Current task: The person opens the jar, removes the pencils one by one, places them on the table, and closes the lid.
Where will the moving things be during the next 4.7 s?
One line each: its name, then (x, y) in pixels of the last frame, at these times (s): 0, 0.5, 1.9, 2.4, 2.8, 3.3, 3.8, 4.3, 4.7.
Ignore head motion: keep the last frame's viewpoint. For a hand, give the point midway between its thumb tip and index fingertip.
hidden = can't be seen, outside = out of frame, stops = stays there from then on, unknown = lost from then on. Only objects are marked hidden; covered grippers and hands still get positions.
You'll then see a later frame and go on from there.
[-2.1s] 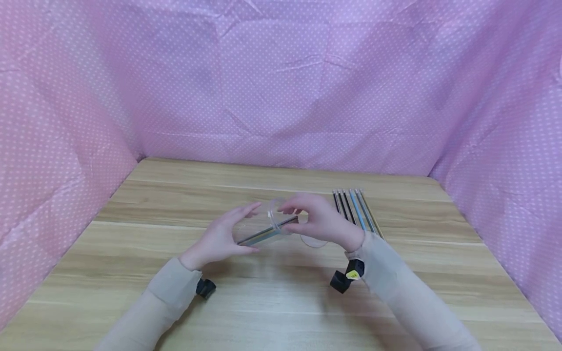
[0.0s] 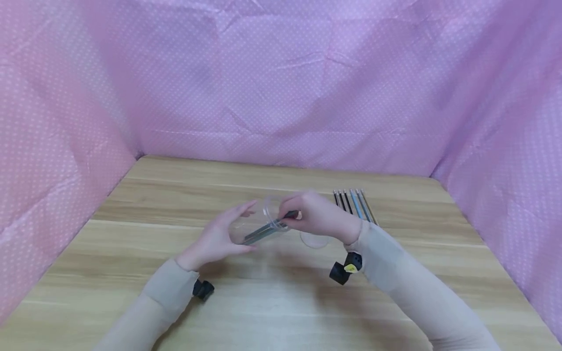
gray-blue pencil: (270, 226) (275, 217) (300, 218) (321, 201) (351, 187) (378, 195) (385, 208) (379, 213) (379, 215)
right hand: (278, 224) (294, 213) (322, 231) (335, 222) (361, 209) (384, 209) (390, 221) (385, 227) (384, 227)

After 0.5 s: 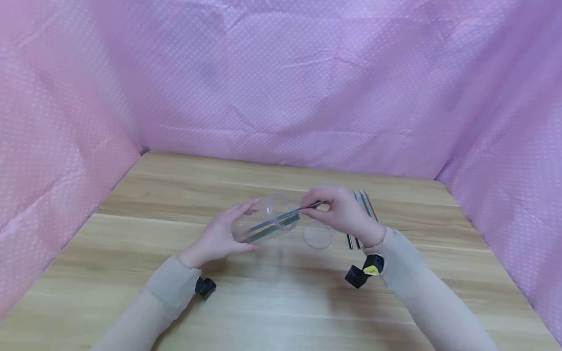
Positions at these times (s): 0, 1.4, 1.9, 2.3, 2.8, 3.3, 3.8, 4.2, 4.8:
gray-blue pencil: (280, 217) (304, 218) (326, 201) (357, 188) (383, 197) (390, 210) (384, 215) stops
right hand: (299, 213) (325, 232) (339, 223) (365, 211) (388, 211) (394, 223) (388, 229) stops

